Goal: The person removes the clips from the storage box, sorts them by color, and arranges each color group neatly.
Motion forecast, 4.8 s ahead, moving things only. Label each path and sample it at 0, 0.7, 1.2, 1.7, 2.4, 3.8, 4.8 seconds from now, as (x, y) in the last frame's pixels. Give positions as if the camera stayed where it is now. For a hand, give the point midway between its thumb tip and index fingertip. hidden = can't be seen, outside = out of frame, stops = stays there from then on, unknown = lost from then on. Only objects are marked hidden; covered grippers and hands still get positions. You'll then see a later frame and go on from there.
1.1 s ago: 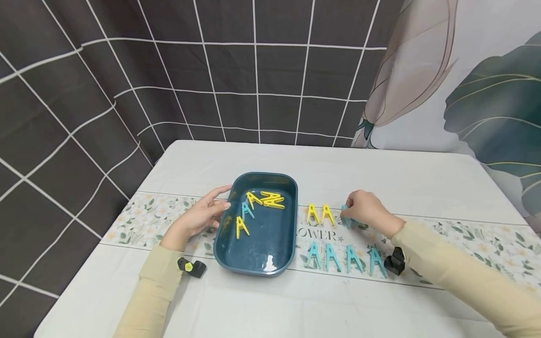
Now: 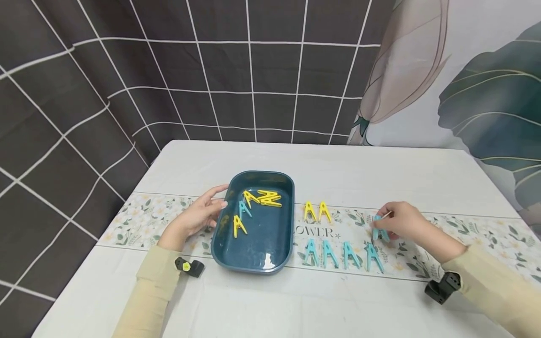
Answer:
teal clothes clip: (379, 229) (394, 254) stops
right hand: (379, 224) (393, 249) (386, 228) (350, 196) (302, 184) (268, 199) (267, 193)

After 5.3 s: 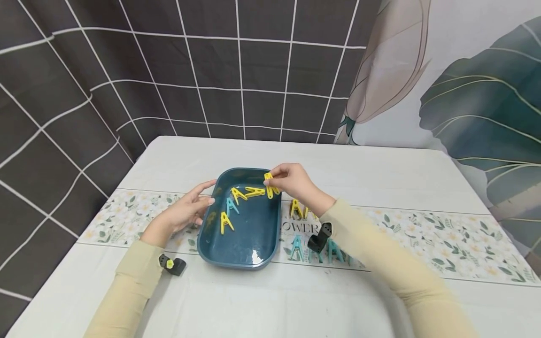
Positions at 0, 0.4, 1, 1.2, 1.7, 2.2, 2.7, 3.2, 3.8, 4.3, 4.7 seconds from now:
yellow clothes clip: (270, 185) (297, 184) (327, 199) (330, 205) (329, 211) stops
right hand: (269, 180) (296, 180) (330, 194) (334, 199) (333, 202) (324, 187) (285, 181) (258, 186) (256, 195) stops

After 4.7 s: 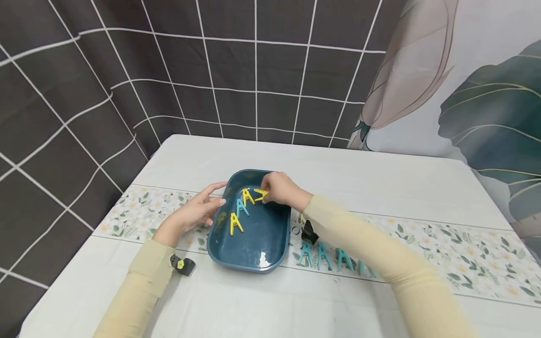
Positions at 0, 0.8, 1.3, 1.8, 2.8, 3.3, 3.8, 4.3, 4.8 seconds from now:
yellow clothes clip: (262, 195) (307, 176) (338, 186) (357, 199) (358, 216) stops
right hand: (266, 197) (307, 175) (341, 182) (360, 194) (361, 210) (361, 201) (323, 202) (272, 204) (243, 210)

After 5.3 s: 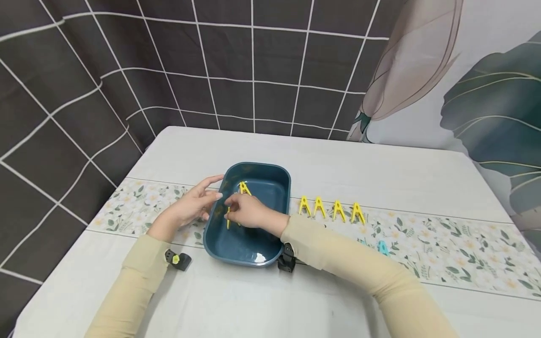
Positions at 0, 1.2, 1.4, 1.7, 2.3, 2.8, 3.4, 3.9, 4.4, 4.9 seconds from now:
yellow clothes clip: (229, 217) (223, 236) (224, 245) (224, 248) (224, 233) (242, 215) (275, 217) (308, 216) (341, 216) (364, 214)
right hand: (227, 212) (226, 234) (222, 243) (221, 251) (221, 233) (244, 212) (277, 210) (312, 209) (345, 208) (367, 205)

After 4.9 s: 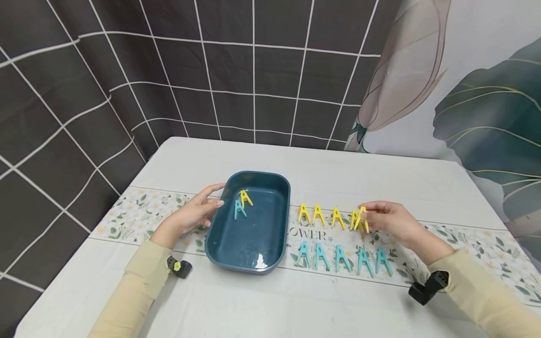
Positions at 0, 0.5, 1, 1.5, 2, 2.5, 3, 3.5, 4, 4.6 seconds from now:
yellow clothes clip: (362, 219) (374, 219) (372, 222) stops
right hand: (364, 211) (378, 212) (378, 216) (377, 210) (353, 202) (321, 191) (290, 179) (263, 179) (242, 179) (238, 182)

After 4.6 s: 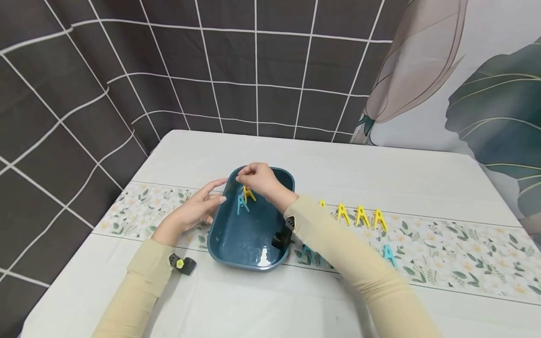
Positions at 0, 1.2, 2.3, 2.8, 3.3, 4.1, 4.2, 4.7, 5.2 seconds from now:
yellow clothes clip: (249, 194) (247, 189) (243, 195) (243, 197) (247, 204) (244, 208) (243, 208) (245, 200) (249, 192)
right hand: (240, 178) (249, 194) (250, 199) (249, 199) (248, 199) (242, 204) (242, 204) (241, 196) (245, 187)

